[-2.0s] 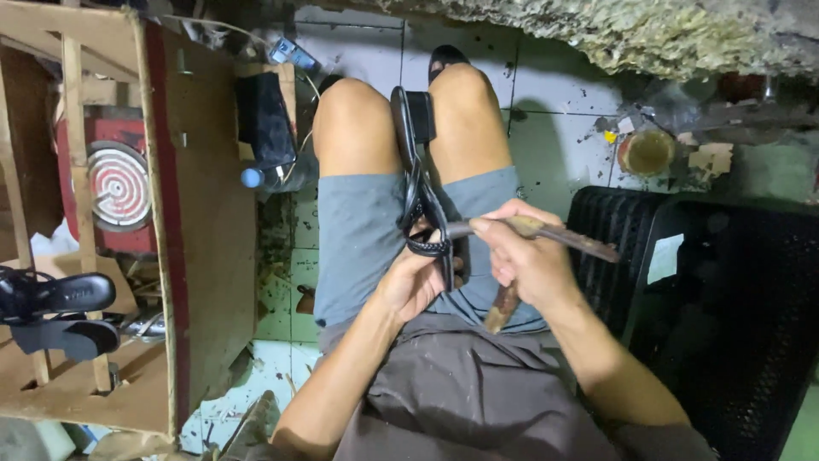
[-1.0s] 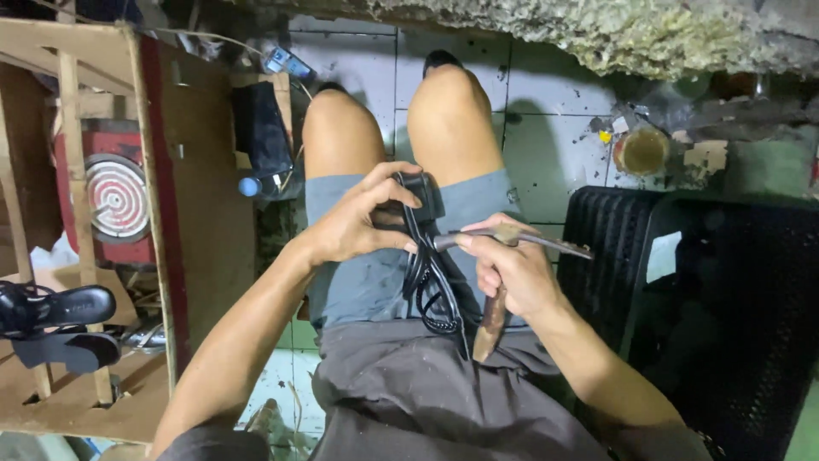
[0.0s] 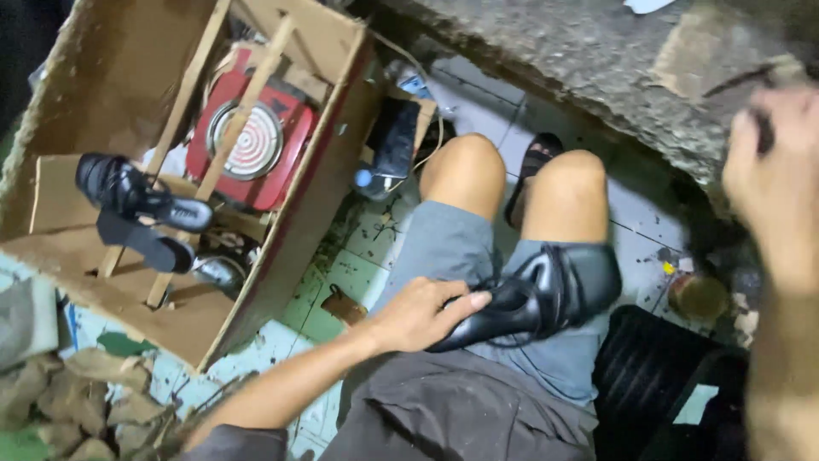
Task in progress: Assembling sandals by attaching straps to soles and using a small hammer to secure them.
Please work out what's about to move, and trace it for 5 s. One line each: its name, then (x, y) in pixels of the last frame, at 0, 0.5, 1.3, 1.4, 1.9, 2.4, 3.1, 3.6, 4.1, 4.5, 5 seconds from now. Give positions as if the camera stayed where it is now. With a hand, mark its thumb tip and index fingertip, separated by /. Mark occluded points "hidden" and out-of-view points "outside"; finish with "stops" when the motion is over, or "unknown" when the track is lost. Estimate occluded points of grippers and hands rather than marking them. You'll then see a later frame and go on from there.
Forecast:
black strappy sandal with block heel: (525, 297) (561, 222) (486, 292) (488, 291) (485, 293) (480, 268) (508, 330) (525, 324) (522, 305) (526, 301) (528, 273)
small hammer with wooden handle: (761, 113) hidden hidden hidden hidden outside stops
black strappy sandal upper with pink underside: (141, 196) (141, 196) (173, 124) (184, 125) (193, 131) stops
black sandal sole with heel: (145, 241) (145, 241) (145, 241) (145, 241) (149, 211) (187, 178) stops
left hand: (482, 298)/(448, 318) (385, 267)/(387, 233) (218, 139)/(197, 138) (217, 131)/(198, 130) (191, 222)/(180, 211) (336, 214)/(340, 186) (485, 315)/(489, 296) (522, 280)/(530, 254) (519, 270)/(515, 268) (517, 277)/(515, 241) (488, 297)/(492, 237)
right hand: (747, 120)/(753, 109) (551, 234)/(523, 228) (542, 297)/(554, 328) (544, 297)/(556, 330) (545, 299)/(555, 324) (517, 307)/(537, 328) (516, 305)/(523, 278) (562, 269)/(552, 255) (525, 294)/(547, 264) (530, 285)/(554, 268) (545, 298)/(575, 245)

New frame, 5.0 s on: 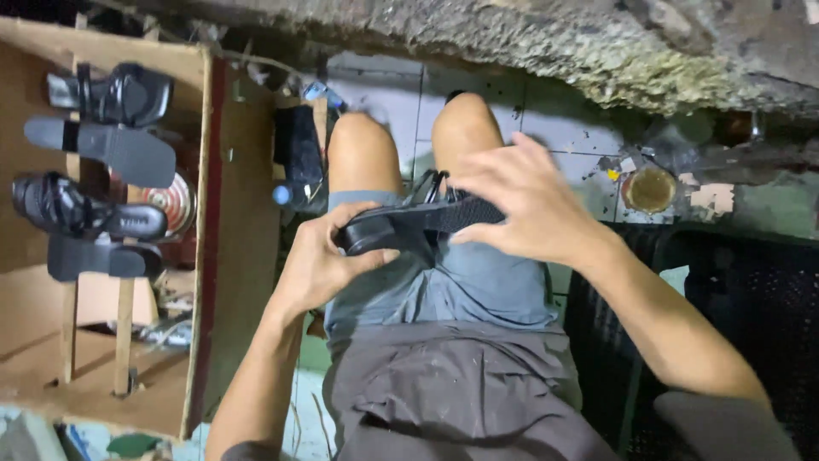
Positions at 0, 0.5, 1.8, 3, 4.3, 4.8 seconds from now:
black strappy sandal with block heel: (422, 224) (403, 234) (388, 231) (386, 223) (389, 232) (409, 194)
left hand: (395, 260)/(380, 203) (399, 260)/(391, 205) (389, 247)/(385, 213) (383, 243)/(381, 211) (385, 263)/(378, 224) (388, 220)/(415, 219)
right hand: (446, 241)/(451, 182) (418, 227)/(428, 213) (396, 219)/(398, 217) (379, 215)/(388, 205) (391, 230)/(401, 226) (471, 147)/(467, 144)

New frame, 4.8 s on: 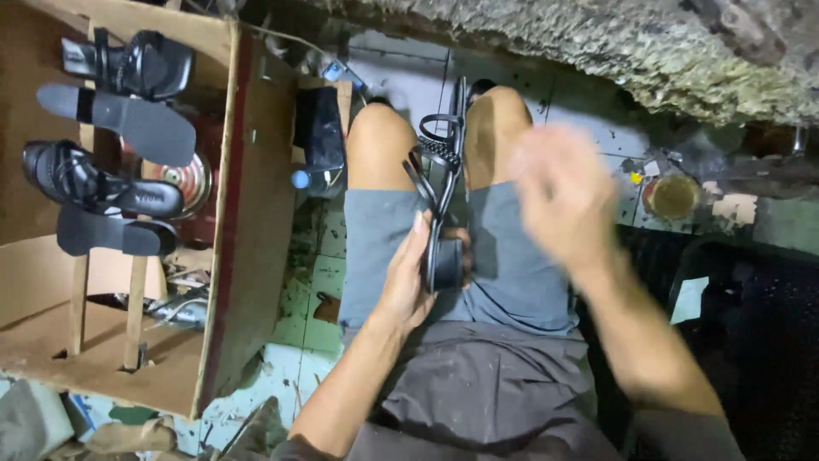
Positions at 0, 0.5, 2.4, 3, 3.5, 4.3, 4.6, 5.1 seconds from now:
black strappy sandal with block heel: (444, 192) (457, 199) (403, 177) (388, 227) (310, 153) (347, 173) (455, 207) (483, 262)
left hand: (421, 218)/(448, 219) (458, 237)/(468, 226) (414, 231)/(425, 201) (415, 215)/(401, 193) (309, 181)/(356, 159) (356, 200)/(419, 194) (428, 244)/(439, 255) (481, 307)/(475, 275)

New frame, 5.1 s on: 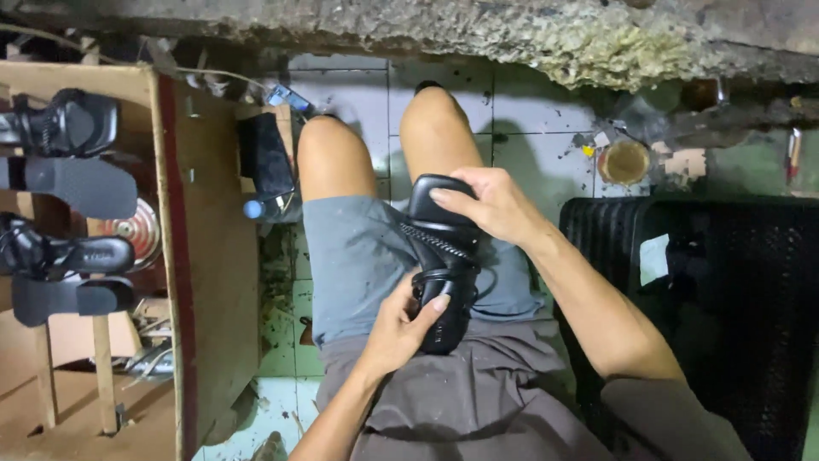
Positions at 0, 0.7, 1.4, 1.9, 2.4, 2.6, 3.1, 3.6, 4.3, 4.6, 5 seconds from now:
black strappy sandal with block heel: (443, 256) (450, 255) (436, 211) (344, 50) outside stops
black strappy sandal upper with pink underside: (58, 250) (58, 250) (58, 250) (58, 250) (58, 250) (33, 240) (33, 241) (38, 241) (10, 249) stops
black strappy sandal upper: hidden hidden hidden hidden hidden hidden hidden outside (127, 236) (40, 380) (41, 374)
left hand: (442, 300)/(433, 270) (432, 288)/(411, 218) (444, 263)/(436, 260) (358, 168)/(331, 135) (177, 241)/(177, 229) (140, 258)/(91, 245) (129, 254)/(78, 232) (142, 252)/(88, 232) (175, 261)/(163, 235) (54, 364)/(48, 368) (44, 363)/outside
right hand: (435, 196)/(437, 198) (442, 196)/(450, 201) (428, 243)/(404, 223) (380, 170)/(379, 103) (365, 51)/(366, 34) (395, 139)/(388, 132) outside outside (248, 240)/(216, 226) (126, 245)/(147, 226) (106, 244)/(129, 231)

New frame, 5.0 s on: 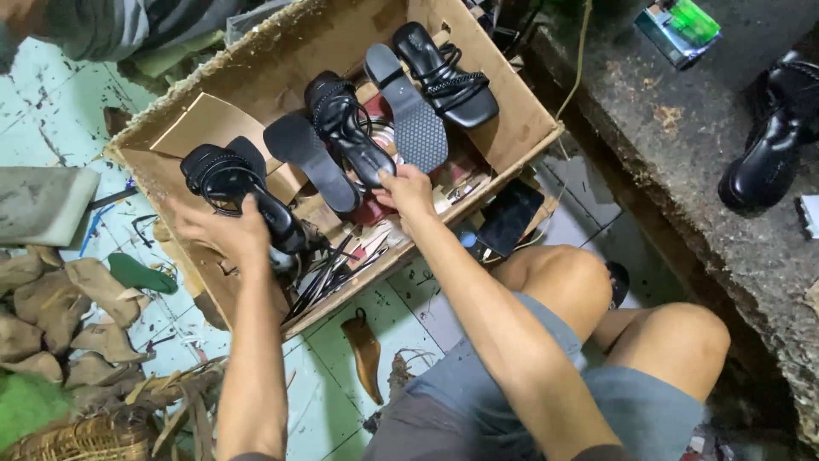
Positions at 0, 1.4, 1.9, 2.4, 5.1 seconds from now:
black strappy sandal upper with pink underside: (351, 131) hidden hidden (524, 458) (565, 444)
black strappy sandal upper: (243, 196) (241, 201) (295, 141) (329, 142) (329, 142)
black sandal sole with heel: (250, 160) (310, 225) (310, 225) (300, 223) (316, 186)
left hand: (254, 192)/(188, 200) (334, 225)/(326, 214) (342, 178)/(328, 163) (304, 227)/(284, 206) (527, 361)/(510, 322)

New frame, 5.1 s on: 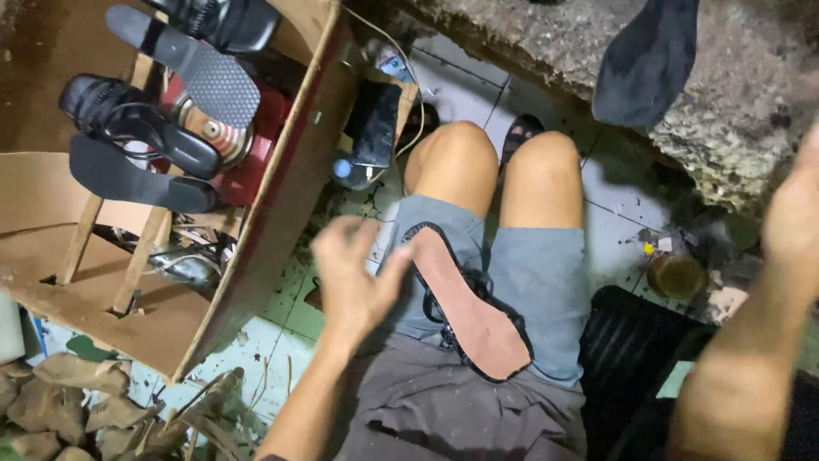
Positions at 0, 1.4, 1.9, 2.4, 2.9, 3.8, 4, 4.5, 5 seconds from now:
small hammer with wooden handle: hidden (613, 270) (626, 260) (601, 328) (642, 320) (671, 267) (633, 264) (617, 228) outside
black strappy sandal upper with pink underside: (467, 307) (509, 292) (511, 296) (439, 158) (497, 261) (529, 281) (540, 285) (539, 287) (486, 211)
left hand: (406, 251)/(375, 222) (538, 230)/(538, 222) (520, 224)/(522, 215) (504, 270)/(490, 245) (482, 272)/(462, 264) (546, 238)/(542, 231) (575, 239)/(569, 232) (567, 244)/(571, 230) (436, 147)/(449, 136)

